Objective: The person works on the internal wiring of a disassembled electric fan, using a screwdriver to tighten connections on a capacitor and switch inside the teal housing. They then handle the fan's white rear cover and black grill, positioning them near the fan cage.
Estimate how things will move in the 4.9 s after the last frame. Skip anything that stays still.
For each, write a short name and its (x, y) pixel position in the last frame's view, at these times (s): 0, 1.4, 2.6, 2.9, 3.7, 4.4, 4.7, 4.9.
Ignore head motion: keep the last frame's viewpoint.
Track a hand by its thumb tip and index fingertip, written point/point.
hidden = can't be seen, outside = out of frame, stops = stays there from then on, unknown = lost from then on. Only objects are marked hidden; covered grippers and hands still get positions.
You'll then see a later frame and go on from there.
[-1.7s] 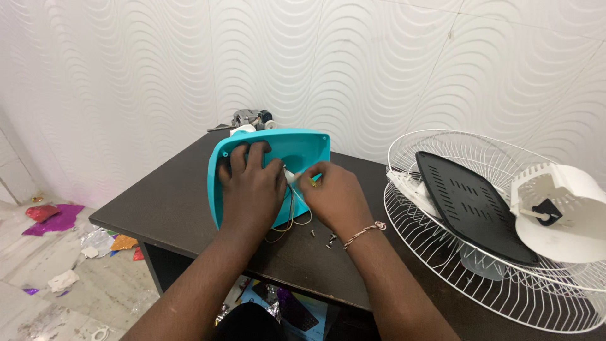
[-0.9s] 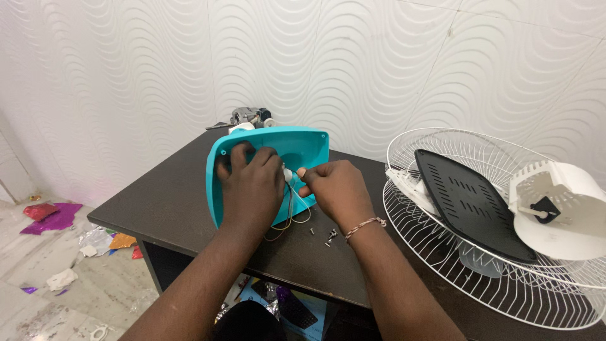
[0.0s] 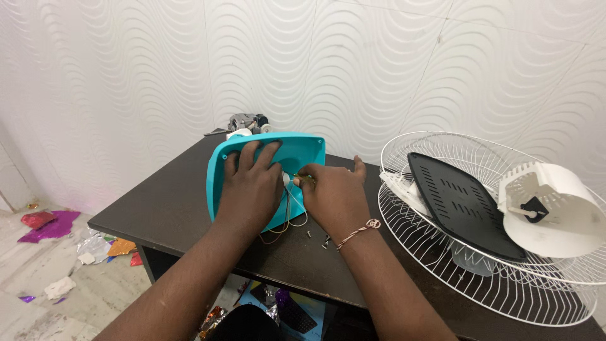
teal fan base housing: (266, 181) (264, 186) (269, 194) (265, 195) stops
yellow-handled screwdriver: (303, 180) (302, 192) (307, 194) (302, 194) (307, 197) (304, 196) (301, 194) (300, 192)
left hand: (279, 180)/(272, 177) (263, 177)/(265, 177) (263, 171)/(263, 171) (261, 175)/(270, 167) (263, 173)/(275, 171) (261, 173)/(274, 172) (260, 173)/(273, 173) (256, 175)/(273, 170)
right hand: (298, 178)/(302, 180) (295, 195)/(300, 184) (298, 190)/(299, 188) (297, 200)/(304, 187) (299, 196)/(301, 188) (301, 196)/(299, 193) (300, 193)/(297, 191) (292, 197)/(302, 191)

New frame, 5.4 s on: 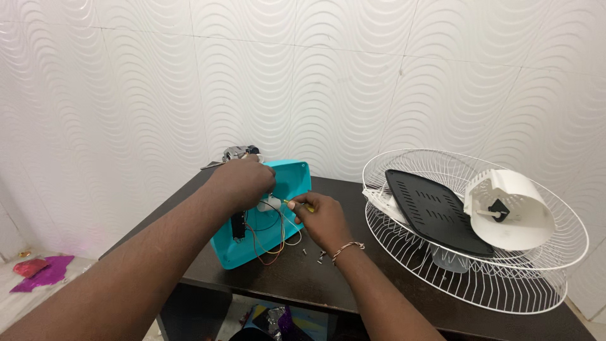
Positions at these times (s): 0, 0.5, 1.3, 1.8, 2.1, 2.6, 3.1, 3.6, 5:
yellow-handled screwdriver: (295, 205) (288, 204) (357, 241) (355, 239) (355, 241) (357, 241) (363, 243) stops
left hand: (256, 193)/(268, 190) (252, 196)/(267, 190) (269, 191)/(258, 196) (280, 199)/(277, 198) (228, 201)/(215, 171) (229, 228)/(211, 204) (238, 231)/(216, 206) (240, 252)/(203, 232) outside/(447, 307)
right hand: (289, 204)/(292, 206) (292, 200)/(288, 212) (355, 246)/(357, 236) (350, 245)/(359, 236) (352, 245)/(365, 236) (356, 243)/(363, 230) (364, 254)/(370, 243) (465, 302)/(473, 296) (455, 277)/(463, 281)

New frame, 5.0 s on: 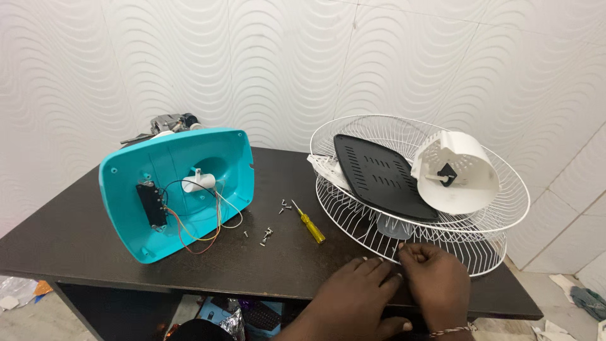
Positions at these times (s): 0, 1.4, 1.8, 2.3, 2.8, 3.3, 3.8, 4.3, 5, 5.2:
left hand: (406, 331)/(393, 278) (334, 279)/(350, 274) (328, 270)/(334, 270) (307, 233)/(307, 224) (290, 231)/(294, 216) (172, 225)/(123, 209) (150, 198)/(120, 166) (167, 198)/(134, 179) (163, 195)/(84, 154) (168, 198)/(109, 146)
right hand: (401, 248)/(409, 251) (399, 250)/(406, 253) (403, 261)/(411, 256) (313, 244)/(314, 232) (303, 230)/(303, 221) (309, 230)/(312, 224) (305, 229)/(307, 224) (305, 232)/(308, 225) stops

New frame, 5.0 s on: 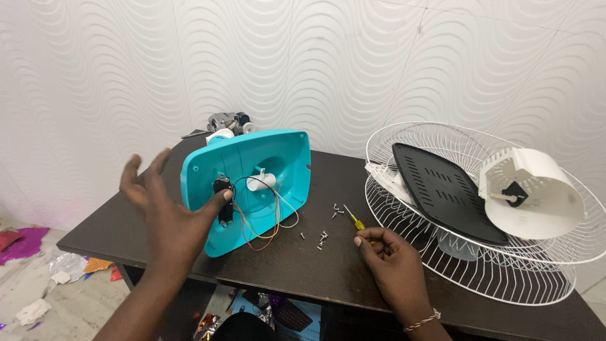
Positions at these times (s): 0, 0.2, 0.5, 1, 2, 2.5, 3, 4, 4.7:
left hand: (226, 196)/(163, 153) (231, 199)/(184, 146) (229, 199)/(191, 159) (229, 199)/(197, 162) (232, 196)/(195, 165) (232, 197)/(197, 164) (233, 196)/(198, 165) (223, 189)/(224, 173) (213, 189)/(221, 173)
right hand: (357, 243)/(358, 238) (358, 244)/(358, 239) (353, 245)/(356, 241) (265, 208)/(266, 200) (229, 182)/(228, 179) (227, 180)/(227, 176) (227, 179)/(227, 176) (224, 181)/(227, 176) (222, 182)/(227, 182)

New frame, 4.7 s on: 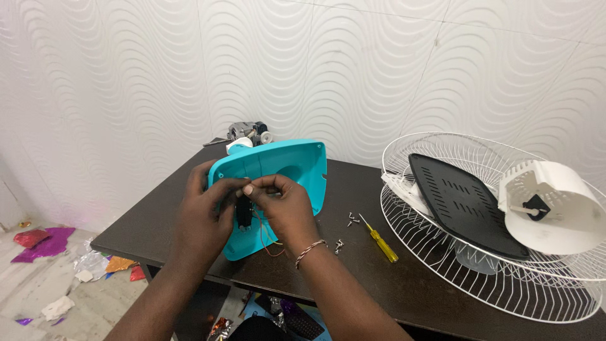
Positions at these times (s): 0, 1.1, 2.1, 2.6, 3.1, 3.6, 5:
yellow-handled screwdriver: (380, 240) (378, 238) (346, 230) (265, 223) (269, 222) (271, 221) (277, 214)
right hand: (245, 190)/(249, 190) (379, 245)/(386, 232) (348, 247)/(353, 229) (264, 245)/(268, 215) (270, 234)/(272, 211) (272, 235)/(274, 214) (268, 220)/(274, 203)

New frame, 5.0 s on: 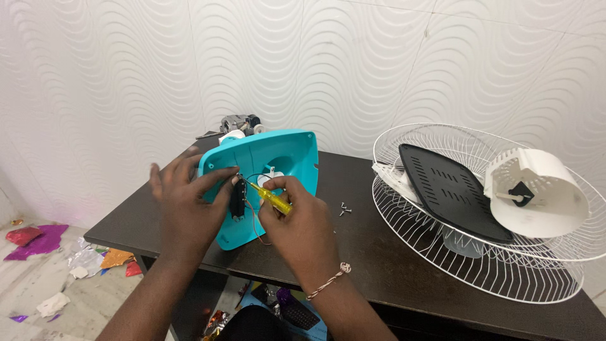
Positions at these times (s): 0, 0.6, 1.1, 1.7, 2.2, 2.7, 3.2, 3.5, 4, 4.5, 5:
yellow-handled screwdriver: (270, 197) (273, 193) (274, 191) (272, 191) (266, 195) (261, 183) (266, 192) (265, 193) (269, 194) (265, 191) (272, 193)
right hand: (262, 204)/(267, 188) (264, 193)/(279, 189) (263, 189)/(276, 192) (263, 191)/(275, 195) (259, 202)/(274, 196) (266, 177)/(279, 202) (267, 201)/(274, 192) (257, 197)/(266, 191) (266, 203)/(274, 188) (262, 199)/(266, 185) (268, 197)/(276, 185)

